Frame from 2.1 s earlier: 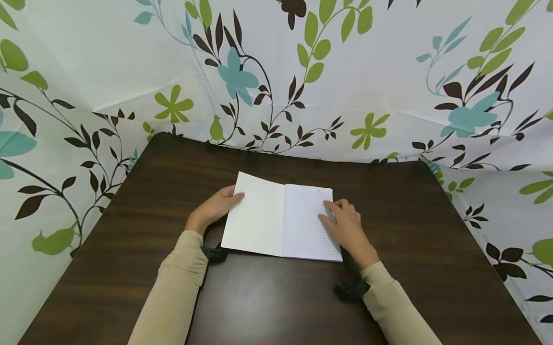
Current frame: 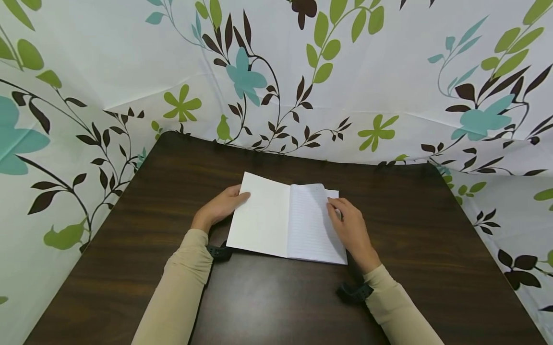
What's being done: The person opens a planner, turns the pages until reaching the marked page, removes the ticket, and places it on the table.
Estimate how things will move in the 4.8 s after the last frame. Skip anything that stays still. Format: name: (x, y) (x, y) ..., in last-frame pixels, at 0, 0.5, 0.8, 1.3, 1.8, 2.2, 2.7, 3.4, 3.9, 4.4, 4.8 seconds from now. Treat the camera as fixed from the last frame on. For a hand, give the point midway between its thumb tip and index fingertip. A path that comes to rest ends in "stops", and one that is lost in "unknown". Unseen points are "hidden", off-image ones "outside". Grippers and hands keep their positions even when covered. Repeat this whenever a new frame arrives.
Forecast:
left hand: (249, 192) (249, 193) (250, 192) (249, 193) (249, 193) (245, 189) (245, 181) (249, 193) stops
right hand: (328, 204) (332, 201) (315, 211) (307, 215) (293, 222) (285, 226) (271, 235) (270, 234) (315, 211) (330, 204) (328, 207)

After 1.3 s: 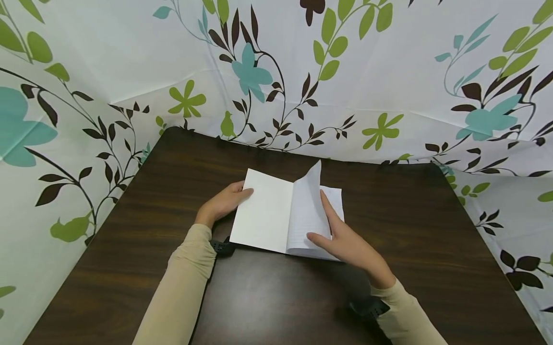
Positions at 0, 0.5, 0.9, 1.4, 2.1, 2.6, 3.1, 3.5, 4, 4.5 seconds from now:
left hand: (253, 190) (253, 190) (249, 185) (249, 178) (252, 189) stops
right hand: (311, 212) (297, 219) (289, 223) (274, 231) (273, 231) (318, 208) (333, 202) (331, 205) (338, 201) (332, 207)

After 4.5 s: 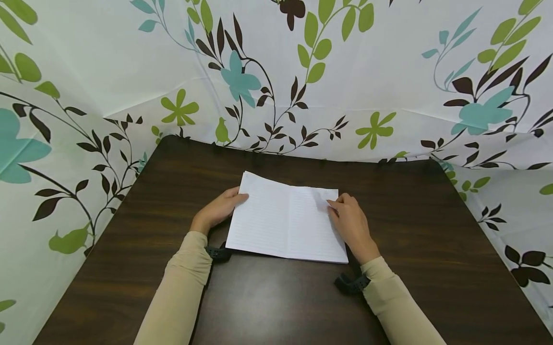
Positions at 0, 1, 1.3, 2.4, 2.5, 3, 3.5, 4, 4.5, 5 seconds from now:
right hand: (328, 208) (304, 230) (294, 239) (261, 249) (259, 249) (260, 244) (285, 225) (316, 211) (326, 207) (325, 207)

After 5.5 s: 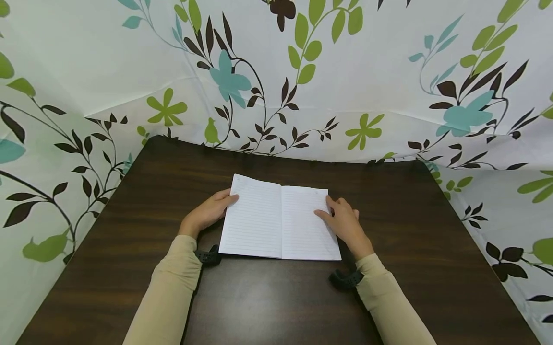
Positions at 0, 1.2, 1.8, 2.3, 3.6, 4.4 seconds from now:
right hand: (321, 204) (319, 208) (314, 212) (304, 212) (278, 230) (256, 246)

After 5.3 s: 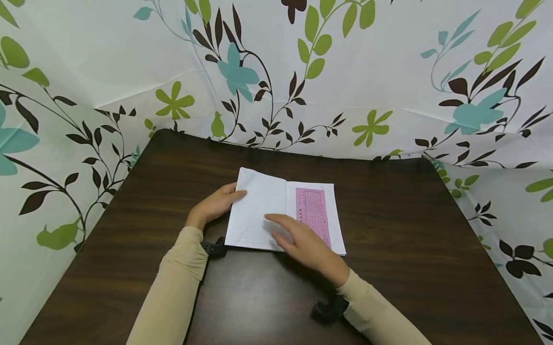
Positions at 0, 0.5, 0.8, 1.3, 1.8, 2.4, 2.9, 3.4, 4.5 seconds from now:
pink paper ticket: (314, 217) (314, 217) (312, 218) (313, 217) (312, 218) (349, 216) (365, 221) stops
right hand: (267, 228) (317, 206) (323, 210) (322, 215) (325, 211) (360, 208) (379, 213) (381, 212) (333, 209)

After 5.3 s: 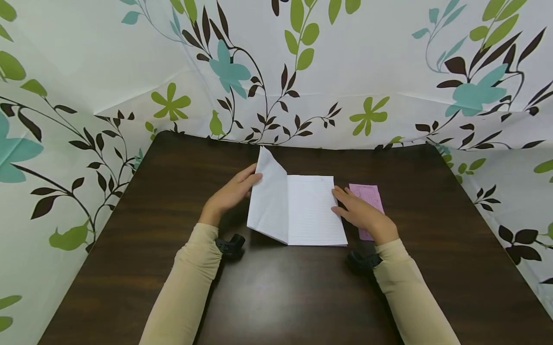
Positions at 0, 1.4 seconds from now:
light green notebook planner: (295, 207) (315, 210)
left hand: (259, 168) (333, 191)
right hand: (333, 200) (350, 181)

